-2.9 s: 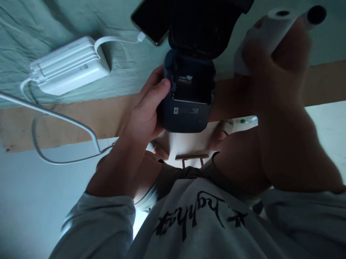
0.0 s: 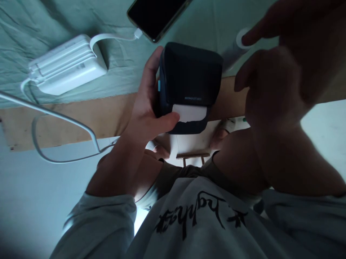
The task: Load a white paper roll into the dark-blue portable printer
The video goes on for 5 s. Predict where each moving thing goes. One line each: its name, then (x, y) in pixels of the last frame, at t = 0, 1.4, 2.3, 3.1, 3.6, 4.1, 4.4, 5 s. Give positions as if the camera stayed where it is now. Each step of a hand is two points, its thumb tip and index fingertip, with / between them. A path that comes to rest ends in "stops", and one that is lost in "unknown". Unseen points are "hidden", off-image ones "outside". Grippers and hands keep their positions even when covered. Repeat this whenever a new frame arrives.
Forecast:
dark-blue portable printer: (188, 88) (188, 89) (190, 87) (191, 93) (190, 87) (191, 84) stops
white paper roll with wide core: (190, 112) (186, 116) (194, 79) (200, 90) (316, 35) (311, 27) (313, 24) (311, 23)
left hand: (181, 121)/(171, 54) (157, 83)/(171, 66) (163, 70)/(182, 68) (177, 88)/(180, 57) (176, 82)/(180, 52) unknown

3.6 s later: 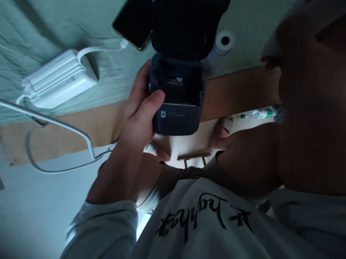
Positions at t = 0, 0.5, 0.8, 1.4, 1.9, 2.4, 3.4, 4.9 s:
dark-blue portable printer: (177, 92) (179, 88) stops
white paper roll with wide core: (295, 32) (293, 23) (295, 20) (291, 20) (289, 21) (288, 21) (285, 21) (290, 12)
black smartphone: (134, 23) (134, 23) (134, 23) (134, 23) (138, 30) (139, 29) (136, 30) (133, 32)
right hand: (283, 30)/(286, 2) (277, 47)/outside (275, 44)/outside (286, 33)/outside (279, 34)/outside (275, 38)/(292, 1) (269, 44)/(282, 4) (293, 24)/outside

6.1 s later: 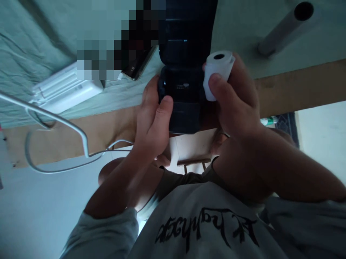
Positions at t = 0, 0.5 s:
white paper roll with narrow core: (217, 73) (226, 66)
left hand: (168, 101)/(164, 72) (168, 101)/(171, 73)
right hand: (215, 77)/(204, 70) (217, 73)/(211, 68)

